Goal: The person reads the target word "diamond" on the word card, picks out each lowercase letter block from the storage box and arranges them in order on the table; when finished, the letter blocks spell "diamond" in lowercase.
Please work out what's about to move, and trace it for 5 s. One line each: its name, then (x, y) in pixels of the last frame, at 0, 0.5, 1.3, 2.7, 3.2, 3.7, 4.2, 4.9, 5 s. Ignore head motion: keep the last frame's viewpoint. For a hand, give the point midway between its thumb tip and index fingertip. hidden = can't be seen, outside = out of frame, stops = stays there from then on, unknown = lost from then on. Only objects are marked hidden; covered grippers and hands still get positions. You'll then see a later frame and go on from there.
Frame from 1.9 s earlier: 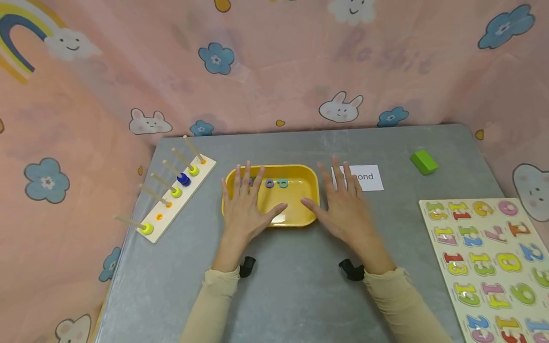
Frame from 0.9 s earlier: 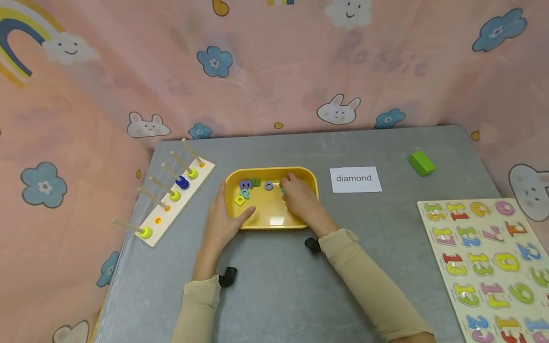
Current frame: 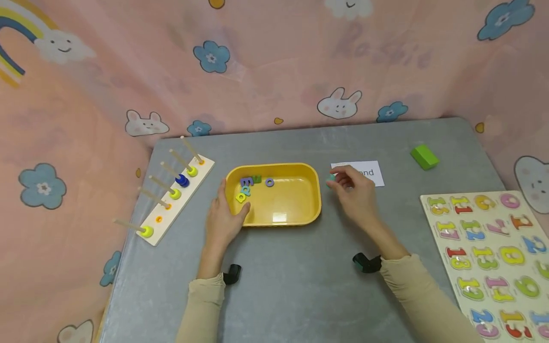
teal letter d: (332, 178) (329, 211) stops
dark red letter i: hidden hidden hidden hidden hidden hidden (259, 195) (306, 201) (313, 205)
purple letter m: (247, 181) (247, 181) (247, 181) (247, 181) (244, 184) (244, 190) (247, 197) stops
right hand: (333, 181) (337, 204) (333, 189) (259, 205) (258, 198) (256, 196) (266, 198) (310, 203) (318, 206)

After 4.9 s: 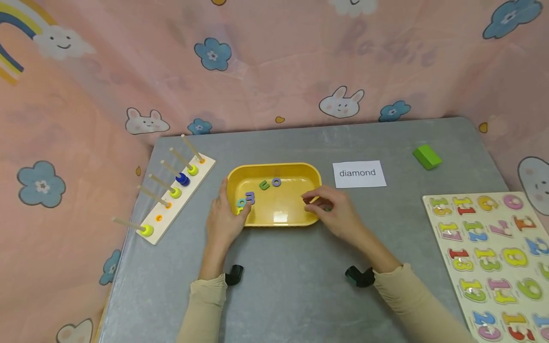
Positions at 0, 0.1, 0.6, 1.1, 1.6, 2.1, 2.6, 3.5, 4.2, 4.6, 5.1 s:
dark red letter i: (307, 201) (315, 205) (345, 204) (339, 205) stops
yellow letter a: (239, 210) (239, 210) (239, 210) (239, 210) (239, 210) (239, 210) (239, 210) (254, 207) (333, 185) (351, 199) (347, 206)
right hand: (311, 203) (320, 206) (350, 204) (346, 206) (338, 197) (284, 199) (255, 207) (261, 209) (339, 184) (357, 197) (357, 202)

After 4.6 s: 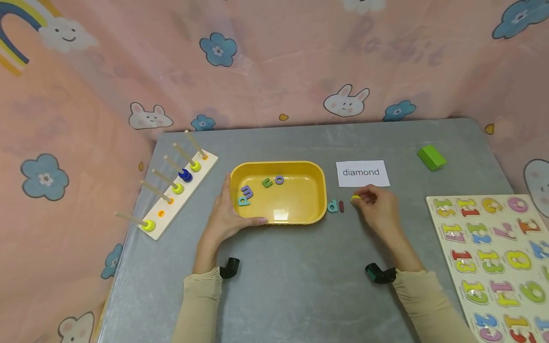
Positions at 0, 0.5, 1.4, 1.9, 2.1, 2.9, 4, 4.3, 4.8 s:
purple letter m: (246, 191) (246, 191) (246, 191) (246, 191) (246, 191) (252, 196) (324, 178) (353, 185) (371, 202)
right hand: (360, 197) (360, 202) (360, 200) (299, 195) (273, 203) (260, 200) (330, 178) (360, 186) (375, 198)

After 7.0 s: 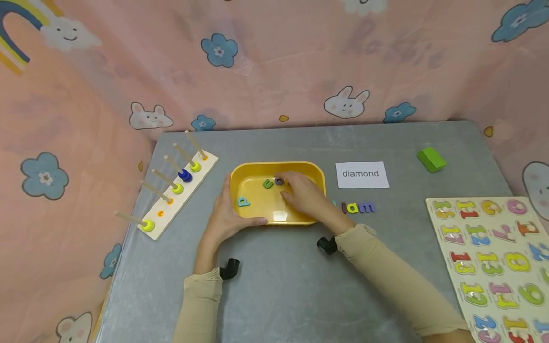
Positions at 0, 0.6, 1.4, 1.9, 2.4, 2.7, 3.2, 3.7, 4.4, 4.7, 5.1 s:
lavender letter o: (279, 181) (287, 191) (289, 194) (330, 188) (381, 202) (381, 206) stops
green letter n: (268, 184) (268, 184) (268, 184) (268, 184) (268, 184) (268, 184) (268, 184) (268, 184) (268, 184) (267, 184) (274, 193)
right hand: (286, 184) (292, 191) (292, 195) (334, 189) (385, 200) (387, 203) (385, 202) (348, 194) (280, 199) (273, 194) (279, 197)

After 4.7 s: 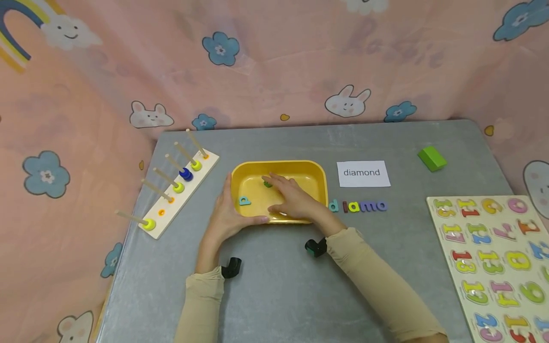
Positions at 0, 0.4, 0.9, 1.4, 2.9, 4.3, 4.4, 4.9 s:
green letter n: (269, 183) (276, 192) (286, 195) (328, 174) (392, 205) stops
right hand: (274, 193) (280, 196) (290, 198) (329, 176) (398, 200) (277, 197) (272, 198) (259, 205)

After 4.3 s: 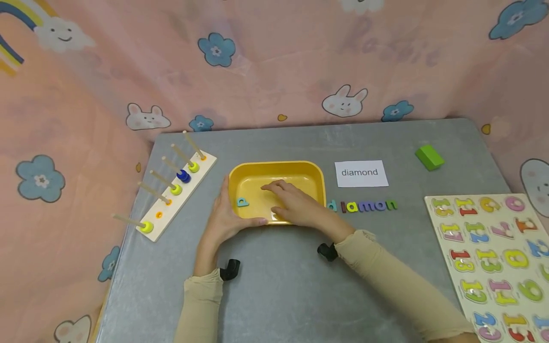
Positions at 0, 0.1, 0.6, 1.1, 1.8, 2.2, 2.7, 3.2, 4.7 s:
teal letter d: (242, 202) (242, 202) (242, 202) (259, 203) (309, 191) (360, 185) (394, 186) (405, 201) (403, 201)
right hand: (275, 198) (270, 199) (257, 206) (267, 206) (312, 193) (358, 187) (401, 186) (413, 198) (413, 200)

